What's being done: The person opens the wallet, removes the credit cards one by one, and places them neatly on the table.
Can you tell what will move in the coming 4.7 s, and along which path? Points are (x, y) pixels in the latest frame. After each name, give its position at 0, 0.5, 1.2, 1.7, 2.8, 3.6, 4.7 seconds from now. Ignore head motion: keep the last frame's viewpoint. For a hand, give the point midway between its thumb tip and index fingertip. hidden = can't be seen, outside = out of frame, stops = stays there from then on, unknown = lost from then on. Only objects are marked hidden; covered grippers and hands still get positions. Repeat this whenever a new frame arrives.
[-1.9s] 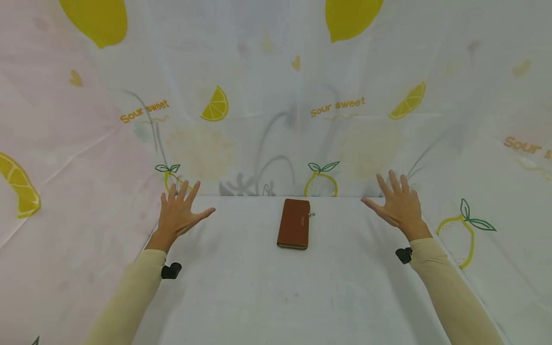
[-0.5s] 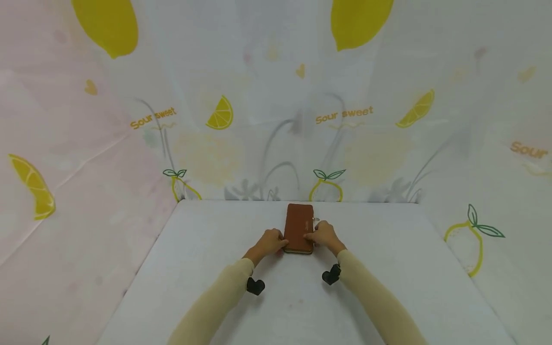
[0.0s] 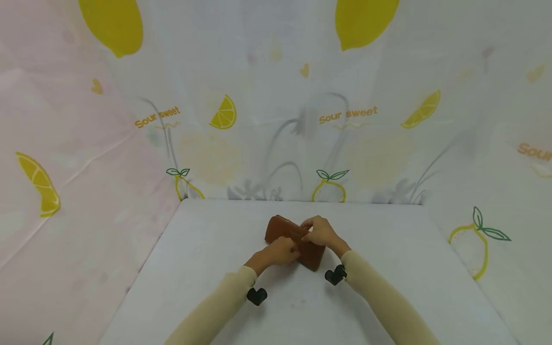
brown leather zip wallet: (295, 241) (291, 252) stops
left hand: (292, 258) (265, 239) stops
right hand: (296, 235) (290, 248) (270, 230) (274, 229) (278, 236) (277, 236) (301, 239)

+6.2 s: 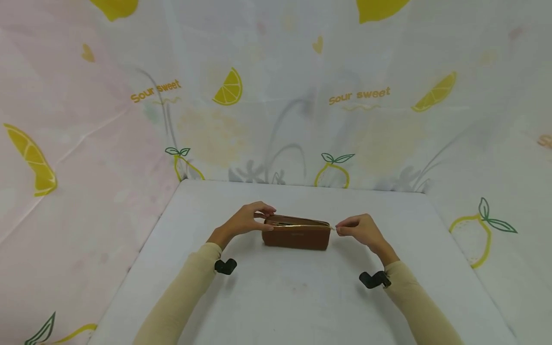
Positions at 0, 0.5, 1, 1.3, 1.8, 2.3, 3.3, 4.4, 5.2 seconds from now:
right hand: (333, 229) (331, 240) (328, 247) (327, 229) (308, 221) (307, 223) (305, 224) (305, 225) (306, 221)

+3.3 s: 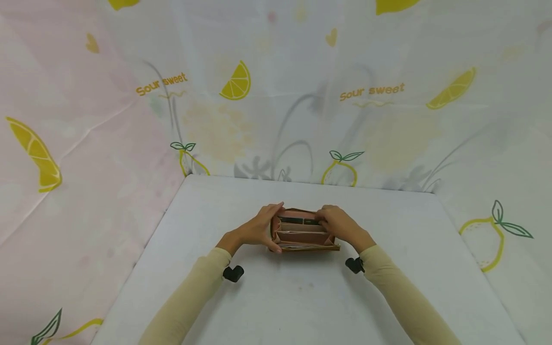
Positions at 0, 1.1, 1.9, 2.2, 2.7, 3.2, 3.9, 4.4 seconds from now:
black card with white VIP lettering: (312, 222) (312, 224) (312, 223) (312, 223) (312, 222) (323, 209) (346, 207) (350, 221)
right hand: (312, 223) (313, 225) (313, 220) (314, 221) (313, 221) (323, 207) (349, 205) (355, 220)

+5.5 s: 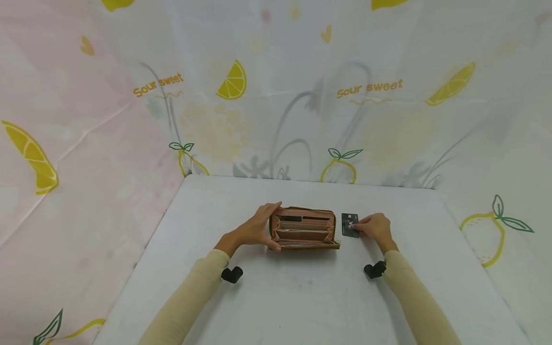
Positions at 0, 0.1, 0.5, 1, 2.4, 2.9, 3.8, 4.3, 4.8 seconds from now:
right hand: (353, 228) (352, 228) (351, 228) (342, 212) (309, 220) (310, 222) (310, 218) stops

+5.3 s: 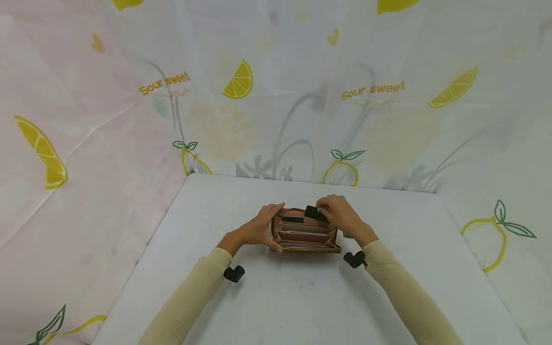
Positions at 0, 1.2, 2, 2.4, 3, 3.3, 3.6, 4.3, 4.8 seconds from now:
plain black card: (317, 214) (367, 220) (367, 228) stops
right hand: (312, 211) (369, 216) (370, 227) (369, 229) (368, 231) (367, 231) (367, 230) (366, 230) (357, 218)

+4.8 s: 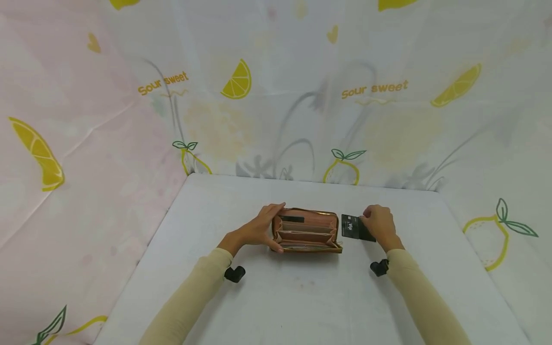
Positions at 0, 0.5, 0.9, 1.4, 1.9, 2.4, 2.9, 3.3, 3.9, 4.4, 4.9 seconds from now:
right hand: (358, 217) (306, 214) (302, 219) (300, 222) (300, 220) (300, 221) (300, 218) (300, 218) (302, 222) (304, 212) (301, 211)

